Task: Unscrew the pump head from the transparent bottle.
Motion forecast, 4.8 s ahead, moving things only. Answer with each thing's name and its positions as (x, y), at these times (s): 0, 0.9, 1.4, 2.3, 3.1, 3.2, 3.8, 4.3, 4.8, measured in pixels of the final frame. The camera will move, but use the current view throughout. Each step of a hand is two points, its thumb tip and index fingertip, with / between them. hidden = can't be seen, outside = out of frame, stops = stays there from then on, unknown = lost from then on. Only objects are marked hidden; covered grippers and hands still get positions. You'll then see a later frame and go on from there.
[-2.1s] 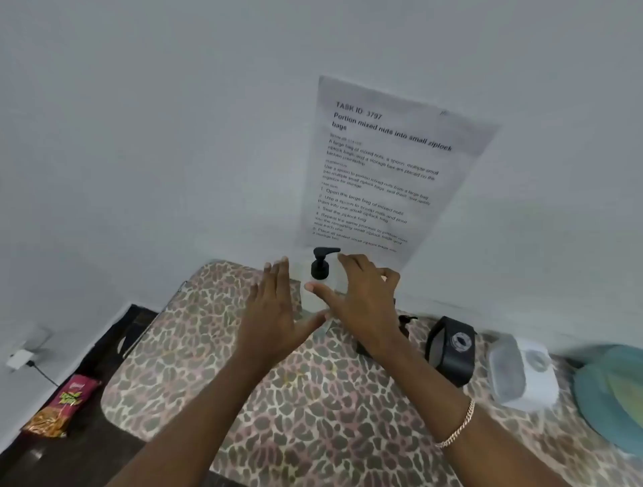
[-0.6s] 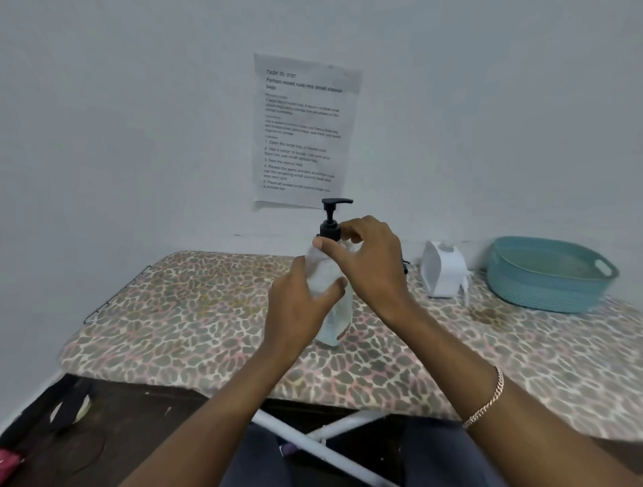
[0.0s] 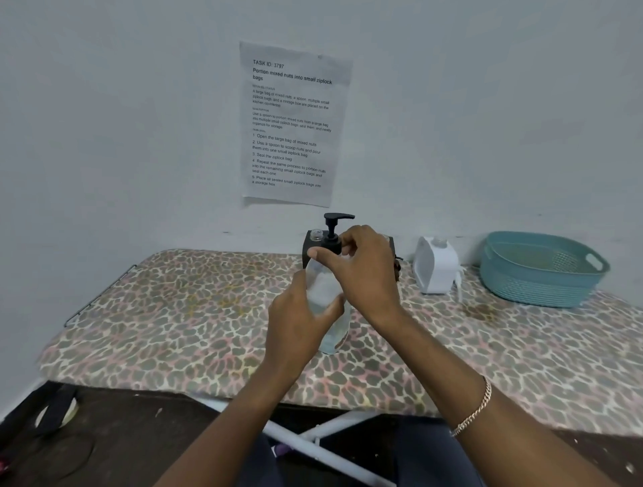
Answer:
black pump head with dip tube: (332, 240) (331, 241) (331, 243) (334, 243) (335, 240) (336, 240) (334, 241) (334, 240) (340, 210)
right hand: (311, 248)/(338, 253) (325, 253)/(324, 239) (323, 253)/(328, 239) (312, 253)/(341, 234) (319, 249)/(339, 239) (329, 247)/(335, 233) (316, 249)/(338, 238) (316, 254)/(337, 234) (336, 219)/(341, 197)

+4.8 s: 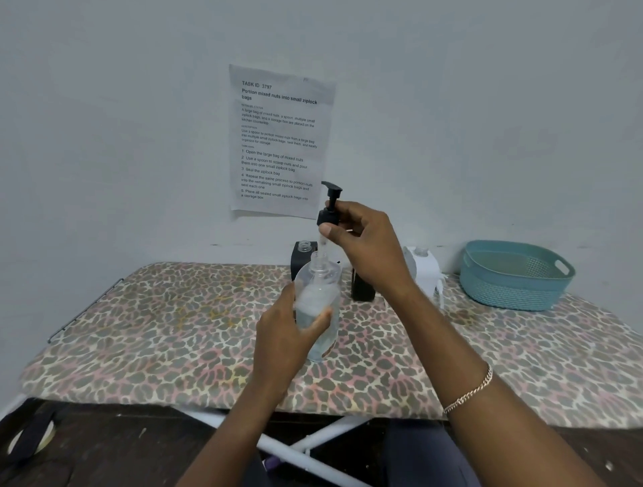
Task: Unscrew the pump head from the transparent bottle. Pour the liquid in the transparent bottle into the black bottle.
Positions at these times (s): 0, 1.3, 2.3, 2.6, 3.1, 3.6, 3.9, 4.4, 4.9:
transparent plastic bottle: (318, 306) (319, 300) (319, 300) (319, 300) (319, 300) (319, 300) (319, 300) (321, 300) (284, 294)
black pump head with dip tube: (328, 220) (310, 88) (202, 263) (210, 291) (211, 296) stops
left hand: (330, 308)/(307, 286) (292, 220)/(288, 215) (202, 325)/(201, 328) (204, 337)/(199, 348) (210, 332)/(202, 335) (255, 309)/(230, 283) (316, 311)/(276, 272) (335, 306)/(311, 278) (295, 298)/(271, 284)
right hand: (324, 229)/(328, 208) (305, 92)/(304, 56) (199, 260)/(205, 270) (212, 285)/(213, 296) (212, 291)/(218, 301) (214, 254)/(226, 250) (287, 227)/(289, 212) (338, 238)/(338, 231) (325, 246)/(326, 245)

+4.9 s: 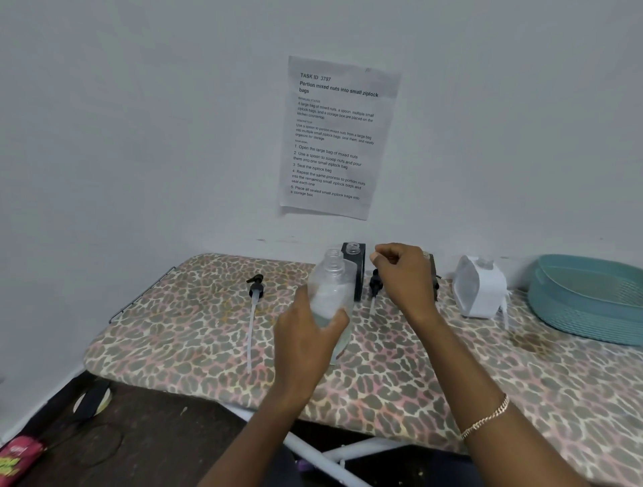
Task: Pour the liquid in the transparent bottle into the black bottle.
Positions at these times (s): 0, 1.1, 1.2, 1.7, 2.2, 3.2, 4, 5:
transparent plastic bottle: (331, 301) (317, 302) (318, 302) (335, 311) (357, 329) (338, 318) stops
black square bottle: (354, 270) (363, 259) (373, 268) (414, 336) (420, 350) stops
left hand: (343, 307)/(318, 289) (330, 311)/(297, 288) (332, 313)/(296, 289) (344, 324)/(315, 294) (356, 358)/(341, 306) (341, 346)/(348, 297) (337, 346)/(351, 297) (334, 341)/(357, 292)
right hand: (376, 253)/(377, 252) (350, 263)/(368, 267) (361, 273)/(375, 274) (405, 343)/(418, 334) (412, 368)/(427, 342) (409, 373)/(422, 352) stops

